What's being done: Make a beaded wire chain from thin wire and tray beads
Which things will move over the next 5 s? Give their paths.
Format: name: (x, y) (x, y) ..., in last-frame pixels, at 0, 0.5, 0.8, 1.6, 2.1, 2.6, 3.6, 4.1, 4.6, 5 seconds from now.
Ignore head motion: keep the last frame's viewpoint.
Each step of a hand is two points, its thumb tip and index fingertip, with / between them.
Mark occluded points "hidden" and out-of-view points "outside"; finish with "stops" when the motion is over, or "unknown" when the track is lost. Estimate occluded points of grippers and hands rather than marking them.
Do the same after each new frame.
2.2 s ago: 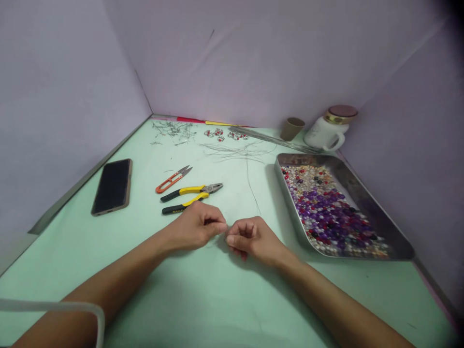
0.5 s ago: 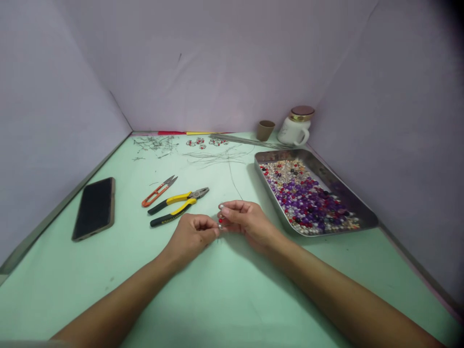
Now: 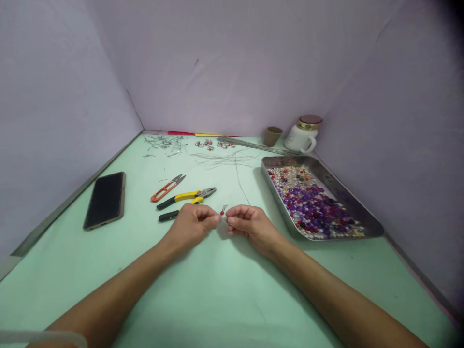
beaded wire chain: (223, 213) (223, 223) (229, 212) (231, 209) (235, 208) (243, 203) stops
orange thread snips: (167, 189) (167, 189) (167, 189) (171, 184) (167, 174) (222, 212) (226, 215) stops
left hand: (222, 219)/(219, 228) (219, 231)/(223, 241) (190, 202)/(201, 198) (168, 191)/(167, 188) (168, 187)/(167, 166) (221, 217)/(226, 213) (223, 221)/(222, 234) stops
right hand: (227, 219)/(227, 216) (222, 219)/(224, 223) (230, 213)/(231, 211) (228, 215)/(231, 211) (233, 215)/(236, 211) (244, 207)/(244, 204) stops

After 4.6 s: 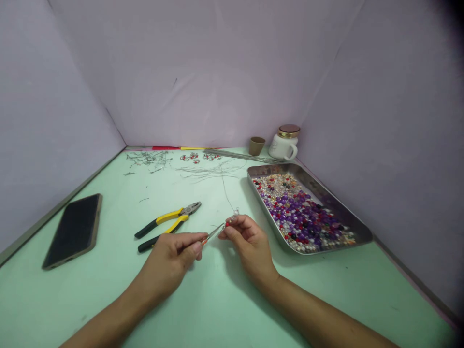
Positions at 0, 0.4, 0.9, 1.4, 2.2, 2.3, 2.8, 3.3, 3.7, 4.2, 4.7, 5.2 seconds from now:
beaded wire chain: (228, 223) (229, 224) (229, 223) (231, 222) (211, 252) (209, 258) (205, 255) (213, 239) (212, 239) (207, 253) (210, 241) (212, 246)
orange thread snips: (209, 237) (209, 237) (208, 237) (202, 230) (193, 233) (193, 236) (187, 232) (182, 222) (167, 213) (155, 215) (141, 219) (141, 219)
left hand: (204, 244)/(204, 259) (205, 244)/(206, 259) (204, 243)/(206, 258) (199, 236)/(203, 244) (197, 253)/(202, 231) (195, 256)/(203, 234) (199, 241)/(199, 226) (192, 225)/(194, 223) (177, 217)/(174, 210) (171, 215)/(178, 203) (206, 247)/(205, 257) (211, 258)/(210, 268)
right hand: (226, 227)/(230, 224) (226, 226)/(229, 224) (226, 226)/(229, 224) (228, 224)/(232, 224) (219, 240)/(218, 229) (211, 256)/(208, 253) (208, 255)/(204, 261) (217, 240)/(211, 243) (216, 242)/(211, 242) (211, 255)/(205, 255) (217, 248)/(213, 234) (212, 261)/(216, 261)

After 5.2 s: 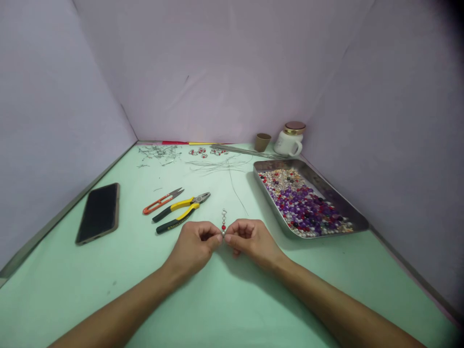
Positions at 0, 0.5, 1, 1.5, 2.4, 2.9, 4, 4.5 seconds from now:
beaded wire chain: (223, 227) (223, 231) (222, 225) (223, 228) (219, 236) (221, 228) (227, 243) (226, 240)
left hand: (223, 237)/(221, 245) (222, 241)/(219, 247) (222, 236)/(220, 243) (223, 239)/(222, 246) (217, 245)/(216, 252) (221, 237)/(223, 237) (224, 253)/(222, 261) (222, 248)/(222, 257)
right hand: (224, 238)/(227, 240) (225, 242)/(225, 243) (225, 237)/(226, 237) (223, 236)/(226, 236) (221, 243)/(223, 244) (221, 235)/(225, 236) (225, 229)/(230, 234) (232, 218)/(226, 227)

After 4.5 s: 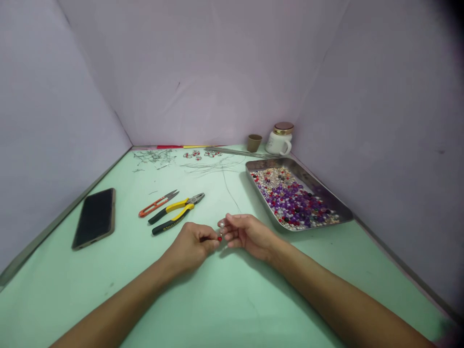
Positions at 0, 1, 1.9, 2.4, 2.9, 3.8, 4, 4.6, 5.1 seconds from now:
beaded wire chain: (220, 237) (220, 236) (218, 232) (217, 224) (218, 224) (214, 218) (212, 219) (213, 219) (217, 222)
left hand: (216, 244)/(216, 254) (220, 243)/(218, 249) (217, 241)/(217, 248) (219, 230)/(217, 234) (222, 227)/(219, 235) (216, 223)/(215, 228) (216, 224)/(214, 228) (214, 228)/(215, 227) (218, 230)/(216, 232)
right hand: (224, 216)/(219, 225) (221, 232)/(219, 226) (216, 240)/(215, 222) (261, 186)/(257, 182) (287, 209)/(277, 206) (300, 207)/(294, 206) (294, 210)/(289, 208) (293, 210)/(285, 209) (292, 210)/(285, 209)

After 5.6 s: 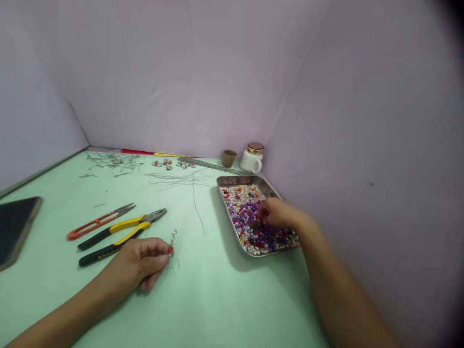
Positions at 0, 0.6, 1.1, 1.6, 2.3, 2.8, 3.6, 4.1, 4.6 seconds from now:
beaded wire chain: (171, 248) (168, 249) (172, 248) (168, 247) (154, 235) (154, 238) (154, 241) (146, 234) (147, 238)
small bead: hidden hidden hidden hidden hidden (165, 253) (167, 248) (157, 259) (154, 260)
left hand: (173, 255)/(168, 262) (173, 255)/(169, 261) (173, 255)/(169, 261) (168, 256)/(166, 261) (152, 243)/(152, 248) (153, 246)/(152, 250) (156, 248)/(151, 257) (153, 239)/(149, 248) (154, 244)/(151, 250)
right hand: (269, 223)/(259, 223) (252, 232)/(249, 229) (250, 232)/(249, 229) (233, 214)/(233, 214) (175, 244)/(181, 235) (166, 253)/(167, 246) (169, 246)/(171, 239) (157, 260)/(161, 251) (156, 260)/(157, 257)

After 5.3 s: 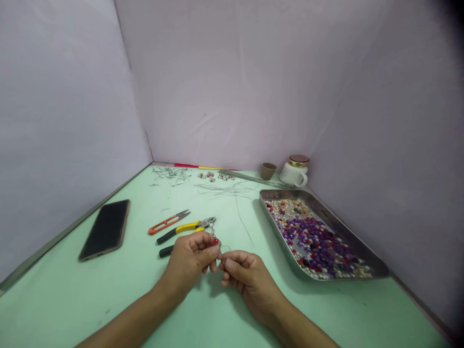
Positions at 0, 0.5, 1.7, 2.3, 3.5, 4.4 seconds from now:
beaded wire chain: (215, 240) (219, 246) (227, 254) (219, 274) (225, 262) (219, 276)
left hand: (223, 247)/(219, 252) (226, 255)/(222, 259) (221, 249)/(220, 256) (218, 267)/(214, 276) (219, 258)/(219, 265) (219, 259)/(229, 261)
right hand: (225, 262)/(221, 261) (225, 260)/(221, 262) (233, 254)/(237, 256) (219, 275)/(213, 280) (227, 265)/(224, 268) (224, 280)/(222, 290)

